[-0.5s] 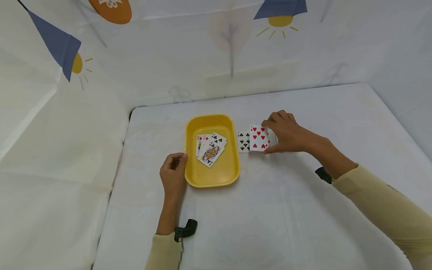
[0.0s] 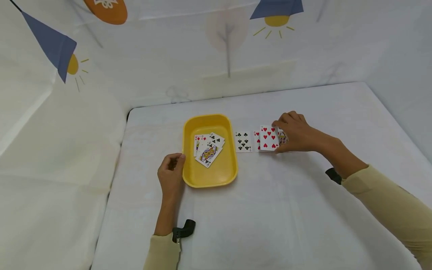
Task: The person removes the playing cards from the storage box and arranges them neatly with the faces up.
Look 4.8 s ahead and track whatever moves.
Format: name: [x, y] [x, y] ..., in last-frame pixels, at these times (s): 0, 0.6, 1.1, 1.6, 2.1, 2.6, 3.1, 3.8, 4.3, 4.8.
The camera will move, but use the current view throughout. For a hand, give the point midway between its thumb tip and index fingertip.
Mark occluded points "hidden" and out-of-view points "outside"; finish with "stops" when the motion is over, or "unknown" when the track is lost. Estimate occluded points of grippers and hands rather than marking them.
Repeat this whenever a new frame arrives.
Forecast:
seven of hearts card: [269, 138] [283, 139] [293, 138] [301, 138] [304, 139] [303, 140] [303, 139] [302, 138] stops
right hand: [276, 140] [290, 140] [300, 140] [308, 140] [311, 142] [311, 142] [309, 141] [281, 138] [259, 141] [245, 143]

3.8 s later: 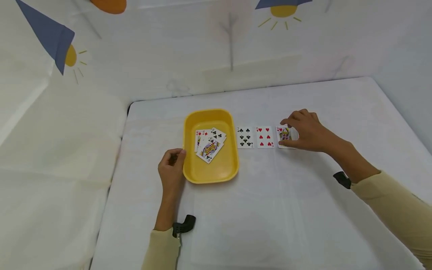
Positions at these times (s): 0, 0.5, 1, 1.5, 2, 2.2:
right hand: [284, 136] [261, 138] [247, 139] [232, 144] [220, 149] [217, 151]

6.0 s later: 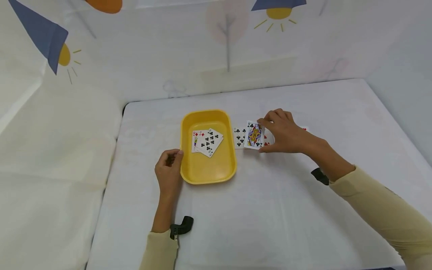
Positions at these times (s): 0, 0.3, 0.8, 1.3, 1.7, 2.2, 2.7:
queen of clubs card: [254, 135] [269, 134] [283, 132] [297, 131] [308, 131] [320, 133] [326, 134]
right hand: [261, 138] [276, 136] [291, 135] [304, 134] [316, 134] [329, 135] [335, 136]

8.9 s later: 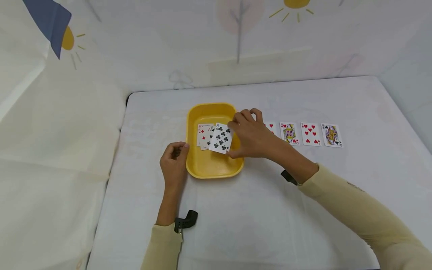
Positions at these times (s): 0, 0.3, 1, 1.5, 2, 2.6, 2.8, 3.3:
nine of clubs card: [221, 139] [229, 140] [246, 145] [255, 149] [257, 155] [253, 158] stops
right hand: [229, 142] [237, 144] [253, 148] [264, 152] [266, 157] [259, 161] stops

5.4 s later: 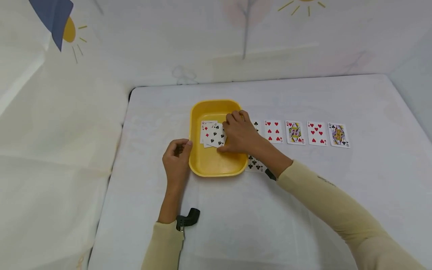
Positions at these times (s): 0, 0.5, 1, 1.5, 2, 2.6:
six of spades card: [217, 136] [217, 136] [217, 136] [220, 136] [226, 137] [234, 138]
right hand: [222, 140] [224, 141] [224, 141] [226, 140] [232, 141] [241, 142]

